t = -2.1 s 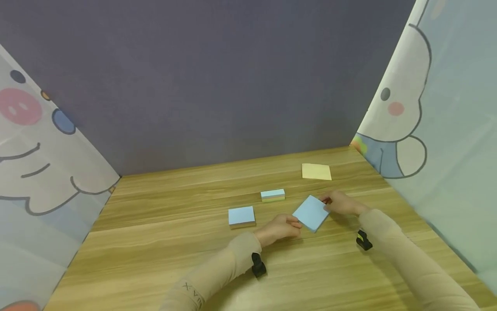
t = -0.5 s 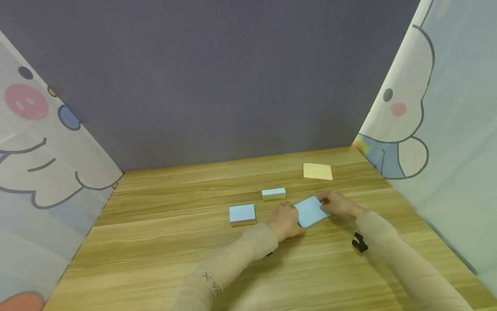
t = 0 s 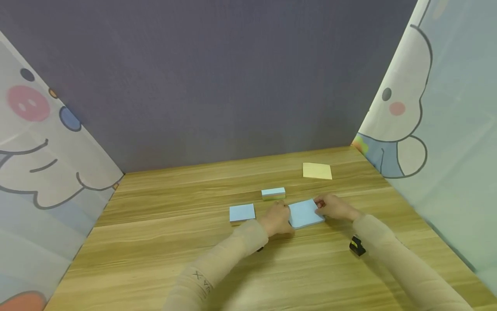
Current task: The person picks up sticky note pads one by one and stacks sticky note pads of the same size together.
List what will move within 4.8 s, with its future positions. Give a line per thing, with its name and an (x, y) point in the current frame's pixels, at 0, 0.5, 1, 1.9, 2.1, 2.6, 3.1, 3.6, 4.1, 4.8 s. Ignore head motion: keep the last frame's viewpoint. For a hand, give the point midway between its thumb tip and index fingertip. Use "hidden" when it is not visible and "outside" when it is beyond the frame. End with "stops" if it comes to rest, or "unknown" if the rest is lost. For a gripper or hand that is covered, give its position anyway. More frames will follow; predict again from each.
large blue square sticky note pad: (305, 213) (300, 215) (296, 215) (290, 215) stops
left hand: (292, 227) (287, 226) (282, 227) (276, 228) (277, 228) (276, 228) stops
right hand: (317, 210) (313, 212) (309, 212) (304, 213) (304, 213) (303, 213) (303, 213) (322, 190) (334, 171) (324, 174)

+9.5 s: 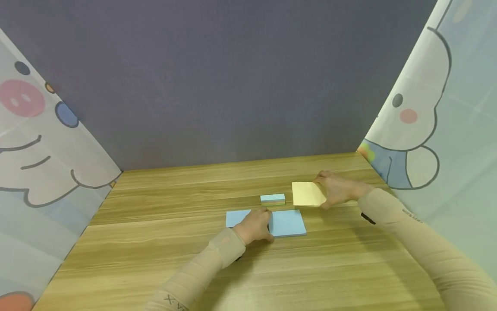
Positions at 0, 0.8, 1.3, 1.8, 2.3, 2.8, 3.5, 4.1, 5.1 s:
yellow square sticky note pad: (309, 194) (305, 200) (302, 205) (299, 211) (296, 215) (292, 219) (288, 221) stops
right hand: (320, 198) (317, 202) (314, 207) (310, 215) (306, 220) (301, 223) (297, 225) stops

